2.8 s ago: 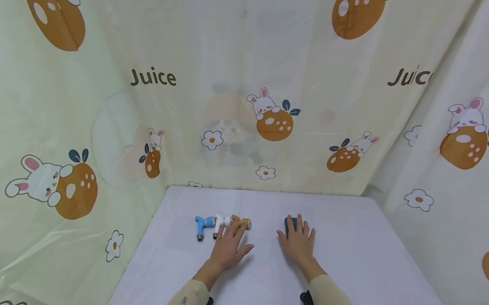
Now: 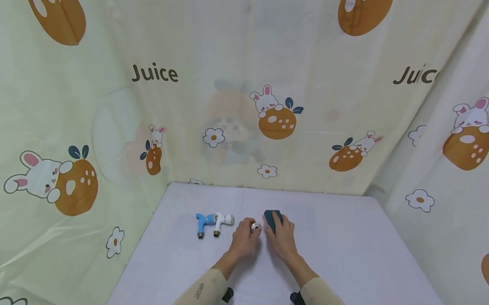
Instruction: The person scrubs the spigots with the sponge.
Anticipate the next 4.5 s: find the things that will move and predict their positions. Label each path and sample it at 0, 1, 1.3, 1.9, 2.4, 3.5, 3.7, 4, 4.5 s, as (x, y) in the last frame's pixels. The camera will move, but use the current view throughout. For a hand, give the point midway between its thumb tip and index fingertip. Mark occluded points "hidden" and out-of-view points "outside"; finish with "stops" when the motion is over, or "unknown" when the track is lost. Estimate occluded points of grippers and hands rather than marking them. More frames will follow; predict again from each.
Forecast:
green and pink sponge: (273, 219) (255, 228) (256, 228) (263, 227) (266, 226) (259, 228) (259, 228) (261, 228) (267, 227)
yellow spigot: (253, 228) (250, 241) (250, 241) (253, 239) stops
left hand: (265, 222) (255, 218) (255, 219) (257, 222) (254, 221) (256, 220) stops
right hand: (278, 217) (262, 223) (262, 224) (269, 223) (272, 222) (264, 222) (264, 222) (266, 223) (273, 221)

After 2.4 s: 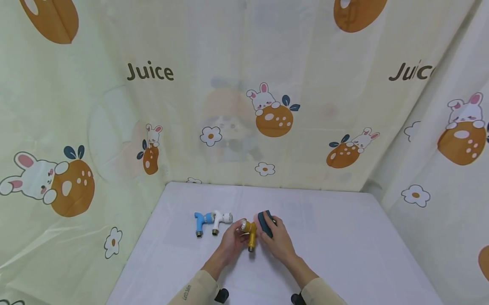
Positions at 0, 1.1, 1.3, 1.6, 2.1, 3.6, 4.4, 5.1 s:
green and pink sponge: (264, 224) (258, 226) (257, 226) (259, 225) (265, 225) (262, 230) (265, 224) (251, 231)
right hand: (271, 219) (262, 220) (262, 219) (265, 220) (271, 219) (268, 224) (272, 220) (257, 228)

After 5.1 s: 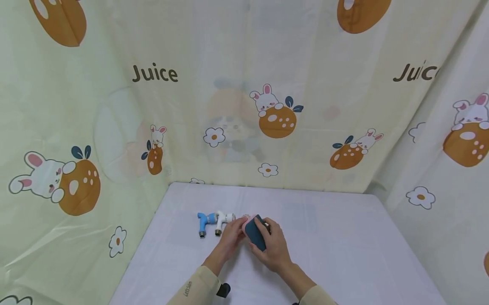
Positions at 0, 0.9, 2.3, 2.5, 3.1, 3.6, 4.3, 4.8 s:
green and pink sponge: (254, 231) (256, 229) (266, 223) (265, 225) (256, 229) (256, 228) (264, 225) (256, 231)
yellow spigot: hidden (245, 235) (252, 235) (249, 231) (244, 223) (244, 230) (247, 229) (238, 222)
left hand: (256, 215) (256, 222) (258, 226) (253, 219) (251, 214) (253, 217) (250, 217) (244, 214)
right hand: (260, 228) (262, 227) (271, 219) (269, 218) (261, 224) (262, 224) (270, 220) (262, 226)

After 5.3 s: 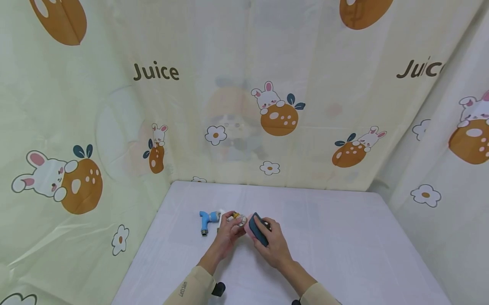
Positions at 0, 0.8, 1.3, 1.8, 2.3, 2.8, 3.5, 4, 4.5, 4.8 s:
green and pink sponge: (258, 229) (264, 227) (256, 227) (256, 227) (260, 225) (264, 224) (254, 227) (257, 220) (264, 218) (264, 218)
yellow spigot: (240, 219) (244, 224) (239, 227) (239, 229) (242, 232) (243, 231) (239, 233) (241, 227) stops
right hand: (262, 226) (269, 223) (261, 227) (261, 227) (266, 224) (270, 222) (259, 225) (261, 218) (267, 213) (268, 214)

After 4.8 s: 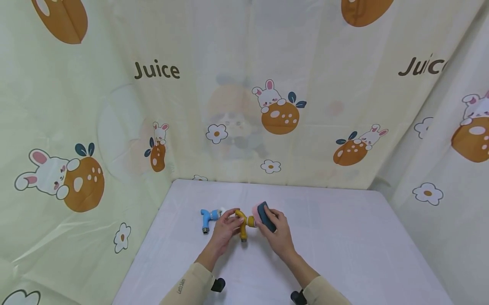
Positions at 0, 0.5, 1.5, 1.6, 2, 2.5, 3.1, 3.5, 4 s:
yellow spigot: (244, 224) (241, 220) (245, 221) (245, 220) (244, 222) (245, 231) (236, 240) (232, 246) (230, 248)
left hand: (250, 211) (246, 208) (248, 209) (247, 208) (248, 209) (250, 218) (243, 228) (241, 234) (239, 236)

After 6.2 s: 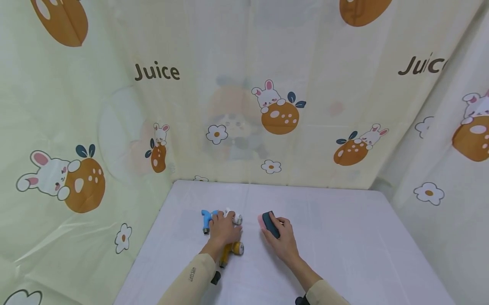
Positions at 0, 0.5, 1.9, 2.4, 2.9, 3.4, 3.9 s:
green and pink sponge: (270, 225) (269, 225) (264, 219) (258, 220) (261, 220) (265, 218) (267, 218)
white spigot: (232, 217) (237, 221) (250, 221) (249, 229) stops
left hand: (246, 217) (249, 220) (256, 210) (257, 211) (257, 214) (258, 220) (257, 218)
right hand: (274, 218) (274, 219) (268, 215) (262, 218) (266, 216) (268, 215) (273, 212)

